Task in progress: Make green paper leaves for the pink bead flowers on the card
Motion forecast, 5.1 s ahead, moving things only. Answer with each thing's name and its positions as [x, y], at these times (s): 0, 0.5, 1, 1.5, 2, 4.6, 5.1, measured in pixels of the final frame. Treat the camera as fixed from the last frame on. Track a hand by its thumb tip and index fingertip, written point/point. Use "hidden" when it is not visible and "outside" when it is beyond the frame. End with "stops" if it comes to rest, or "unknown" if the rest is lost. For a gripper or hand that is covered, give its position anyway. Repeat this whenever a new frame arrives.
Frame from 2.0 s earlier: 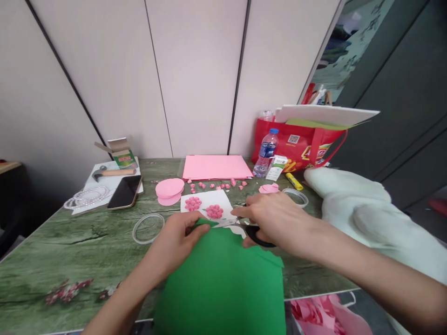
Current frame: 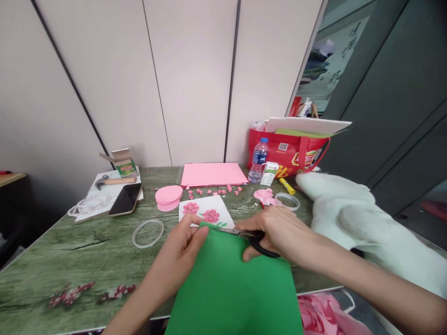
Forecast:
black-handled scissors: [249, 237] [245, 242] [244, 240] [241, 244] [236, 248] hidden hidden
large green paper sheet: [232, 288] [228, 288] [226, 285] [223, 284] [216, 284] [212, 177] [212, 178]
left hand: [210, 227]/[204, 237] [210, 228]/[203, 238] [212, 227]/[206, 227] [213, 227]/[210, 223] [211, 227]/[209, 226] [195, 186]/[196, 187] [190, 227]/[196, 230]
right hand: [246, 251]/[252, 249] [236, 262]/[233, 237] [237, 261]/[236, 245] [228, 266]/[229, 246] [222, 272]/[226, 252] unknown

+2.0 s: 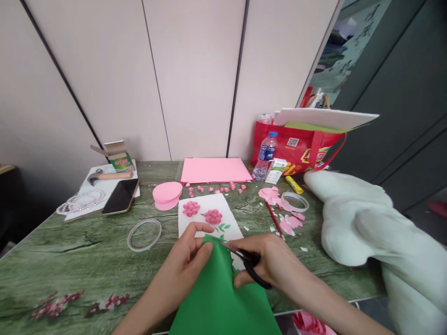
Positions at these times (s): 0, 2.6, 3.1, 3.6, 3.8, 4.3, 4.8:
black-handled scissors: [244, 260] hidden hidden [239, 216] [236, 220] [241, 217] [238, 223]
large green paper sheet: [220, 300] [214, 174] stops
small green paper leaf: hidden [190, 231] hidden hidden hidden [211, 217] [218, 221]
left hand: [217, 240]/[213, 234] [195, 184]/[197, 184] [191, 230]/[197, 234] [184, 230]/[187, 232] [197, 221]/[197, 226] [210, 215]/[212, 217] [220, 221]/[219, 220]

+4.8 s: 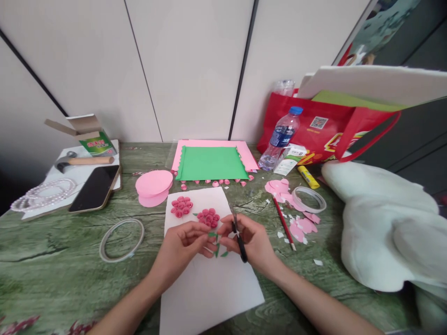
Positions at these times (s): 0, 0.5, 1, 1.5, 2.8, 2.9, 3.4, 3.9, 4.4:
black-handled scissors: [239, 238] [244, 231] [251, 233] [240, 253] [238, 250] [237, 250] [237, 248] [237, 248] [241, 241]
small green paper leaf: [212, 235] [222, 230] [221, 211] [214, 215] stops
left hand: [214, 237]/[213, 233] [225, 234]/[223, 236] [223, 212]/[222, 221] [216, 215]/[213, 223] [222, 219]/[217, 230] stops
right hand: [219, 243]/[222, 225] [225, 233]/[227, 220] [232, 237]/[229, 217] [231, 284]/[224, 253] [226, 275]/[226, 253] [227, 275]/[227, 253] [226, 272]/[229, 257] [226, 273]/[234, 259] [228, 246]/[234, 246]

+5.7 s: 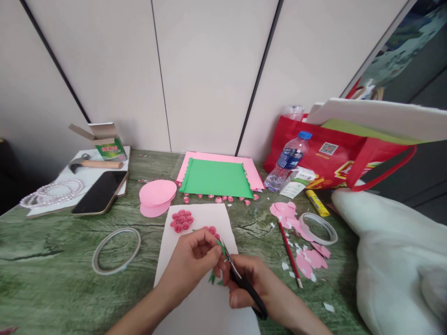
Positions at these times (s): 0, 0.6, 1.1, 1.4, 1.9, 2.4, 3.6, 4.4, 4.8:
black-handled scissors: [240, 278] [254, 257] [258, 261] [256, 262] [240, 278] [240, 280] [269, 250] [261, 254] [261, 254]
small green paper leaf: [220, 245] [223, 247] [231, 253] [227, 250] [226, 247] [225, 248] [226, 246] [234, 255] [232, 253]
left hand: [227, 247]/[217, 253] [230, 247]/[220, 256] [238, 257]/[229, 264] [234, 246]/[225, 256] [233, 246]/[223, 255] [232, 248]/[222, 256] [228, 241]/[224, 253] [238, 252]/[232, 261] [235, 250]/[229, 266]
right hand: [226, 307]/[230, 287] [234, 254]/[237, 260] [229, 262]/[240, 258] [231, 262]/[237, 258] [224, 306]/[230, 284] [222, 309]/[228, 288] [246, 241]/[250, 242] [236, 259]/[243, 252] [234, 260]/[243, 252]

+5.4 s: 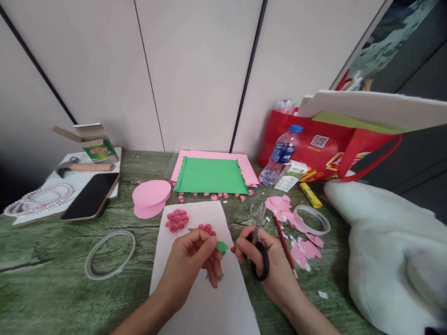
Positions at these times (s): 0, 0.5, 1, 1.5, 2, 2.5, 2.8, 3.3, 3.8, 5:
black-handled scissors: [258, 243] [257, 247] [260, 249] [258, 254] [256, 254] [254, 256] [253, 253] [253, 254] [239, 249] [235, 276]
small green paper leaf: [221, 247] [224, 242] [229, 248] [226, 248] [228, 250] [225, 253] [223, 246] [225, 250] [211, 232] [217, 243]
left hand: [221, 238]/[218, 256] [223, 240]/[222, 245] [228, 252]/[226, 253] [229, 246]/[225, 251] [233, 257]/[231, 261] [232, 261]/[229, 269] [227, 249]/[225, 259] [227, 253]/[223, 259] [213, 231]/[211, 238] [217, 243]/[211, 253]
right hand: [237, 238]/[241, 242] [232, 247]/[237, 237] [233, 248]/[239, 239] [231, 249]/[235, 241] [230, 250]/[236, 244] [229, 254]/[235, 253] [227, 258]/[234, 248] [228, 254]/[235, 246] [241, 246]/[230, 231] [219, 301]/[223, 283]

